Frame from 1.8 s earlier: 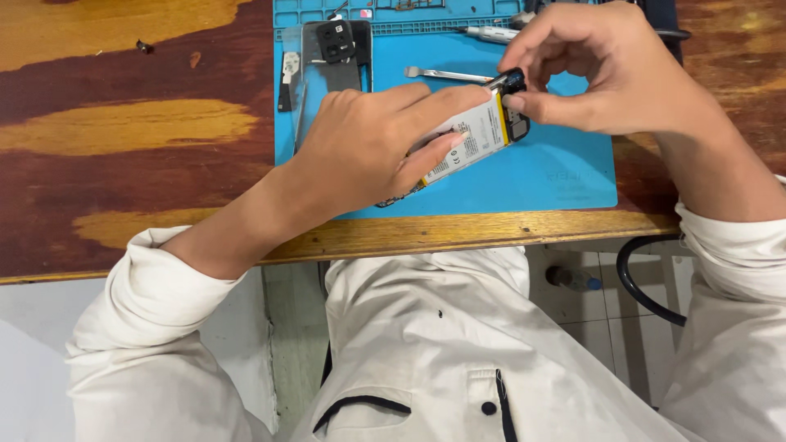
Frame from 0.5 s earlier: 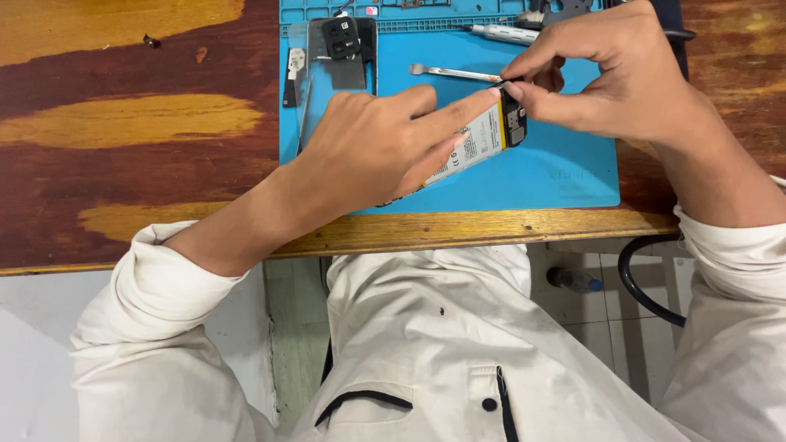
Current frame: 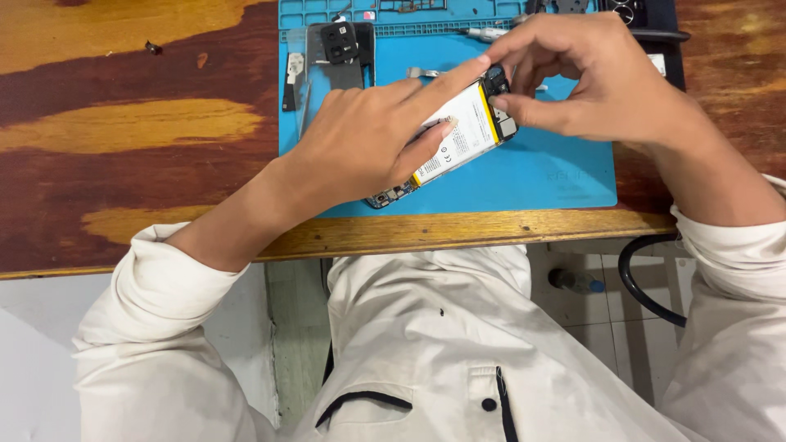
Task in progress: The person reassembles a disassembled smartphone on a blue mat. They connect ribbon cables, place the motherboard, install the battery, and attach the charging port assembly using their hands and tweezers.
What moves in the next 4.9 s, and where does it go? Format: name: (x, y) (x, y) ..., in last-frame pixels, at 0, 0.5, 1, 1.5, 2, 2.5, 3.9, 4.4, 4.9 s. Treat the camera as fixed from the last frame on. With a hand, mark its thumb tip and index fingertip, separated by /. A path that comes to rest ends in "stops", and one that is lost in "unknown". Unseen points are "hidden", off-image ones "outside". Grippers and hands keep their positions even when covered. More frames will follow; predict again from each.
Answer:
opened smartphone with white battery: (442, 139) (436, 136) (427, 134) (435, 135) (437, 140) (436, 141) (432, 162) (430, 161) (428, 156)
small black speaker module: (500, 103) (488, 91) (493, 103) hidden hidden hidden hidden hidden hidden
left hand: (447, 130)/(479, 55) (440, 124)/(461, 71) (435, 120)/(463, 62) (436, 128)/(447, 77) (443, 127)/(437, 93) (442, 130)/(451, 92) (445, 156)/(465, 126) (445, 154)/(475, 119) (439, 146)/(471, 110)
right hand: (500, 102)/(489, 65) (489, 117)/(479, 52) (504, 90)/(484, 46) (525, 41)/(489, 41) (485, 80)/(487, 71) (482, 80)/(487, 80) (496, 119)/(492, 110) (493, 114)/(488, 106) (544, 52)/(492, 50)

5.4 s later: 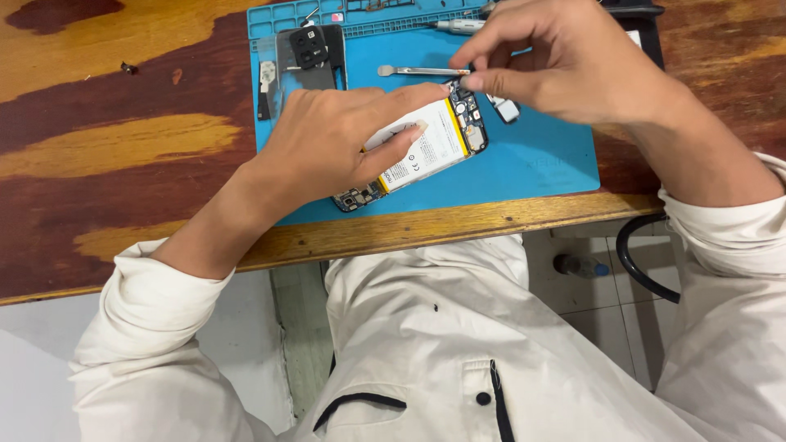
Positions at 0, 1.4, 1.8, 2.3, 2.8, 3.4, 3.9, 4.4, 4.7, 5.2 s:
opened smartphone with white battery: (409, 147) (411, 148) (410, 151) (407, 145) (404, 146) (402, 146) (381, 132) (371, 130) (370, 134) (371, 141)
small black speaker module: (502, 106) (529, 128) (529, 128) (497, 101) (488, 109) (483, 109) (449, 142) (476, 120) (479, 116) (434, 112)
left hand: (416, 135)/(442, 90) (421, 134)/(431, 98) (419, 135)/(438, 97) (415, 132)/(445, 86) (414, 130)/(441, 85) (413, 132)/(439, 86) (391, 117)/(419, 68) (381, 114)/(407, 64) (380, 118)/(405, 69) (381, 125)/(408, 80)
right hand: (473, 84)/(460, 68) (464, 91)/(463, 83) (464, 90)/(464, 83) (477, 89)/(470, 62) (494, 126)/(495, 96) (490, 124)/(479, 112) (461, 152)/(489, 120) (493, 107)/(479, 96) (481, 106)/(476, 95) (440, 104)/(424, 85)

